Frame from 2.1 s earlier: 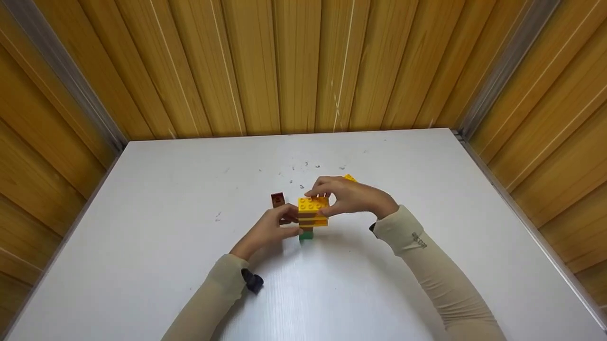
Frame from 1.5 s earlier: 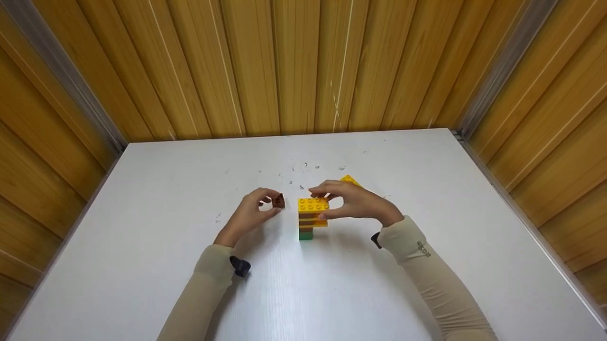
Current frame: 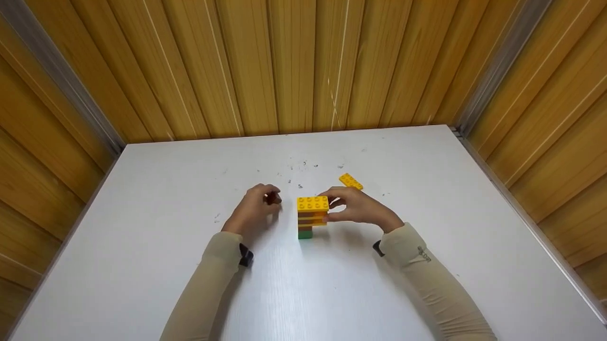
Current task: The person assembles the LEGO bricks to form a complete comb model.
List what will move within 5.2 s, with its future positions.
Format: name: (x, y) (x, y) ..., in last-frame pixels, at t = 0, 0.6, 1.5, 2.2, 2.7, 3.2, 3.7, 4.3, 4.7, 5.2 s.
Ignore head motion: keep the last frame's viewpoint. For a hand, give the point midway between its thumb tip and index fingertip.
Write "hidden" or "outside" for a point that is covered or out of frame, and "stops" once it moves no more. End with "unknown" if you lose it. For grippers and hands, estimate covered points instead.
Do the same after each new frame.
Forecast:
small brown LEGO brick: (272, 198) (275, 194) (286, 187) (301, 197) (302, 199) stops
left hand: (286, 203) (286, 198) (294, 188) (309, 199) stops

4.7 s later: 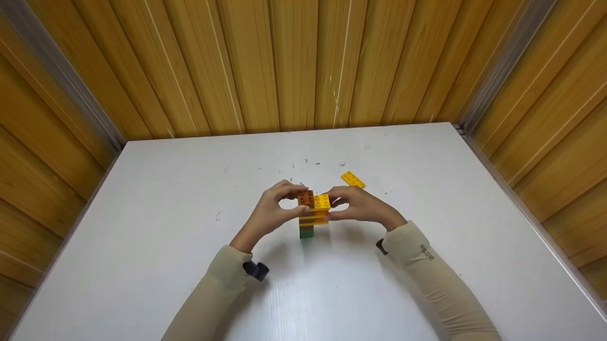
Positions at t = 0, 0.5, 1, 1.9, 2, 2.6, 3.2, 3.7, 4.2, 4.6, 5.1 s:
right hand: (327, 215) (332, 207) (349, 189) (359, 178) (359, 179) (358, 183) (358, 187) (358, 189) (358, 187) (358, 187) (356, 183)

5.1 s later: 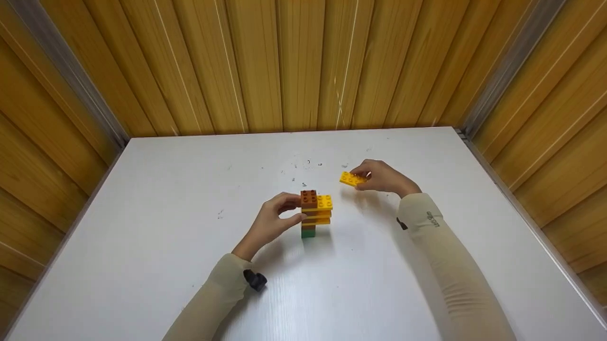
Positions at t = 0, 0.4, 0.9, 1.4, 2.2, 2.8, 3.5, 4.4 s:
flat yellow LEGO plate: (352, 180) (346, 177) (334, 180) (321, 187) (317, 193) stops
right hand: (358, 185) (352, 183) (339, 186) (327, 192) (322, 200) (322, 201) (322, 201) (324, 196)

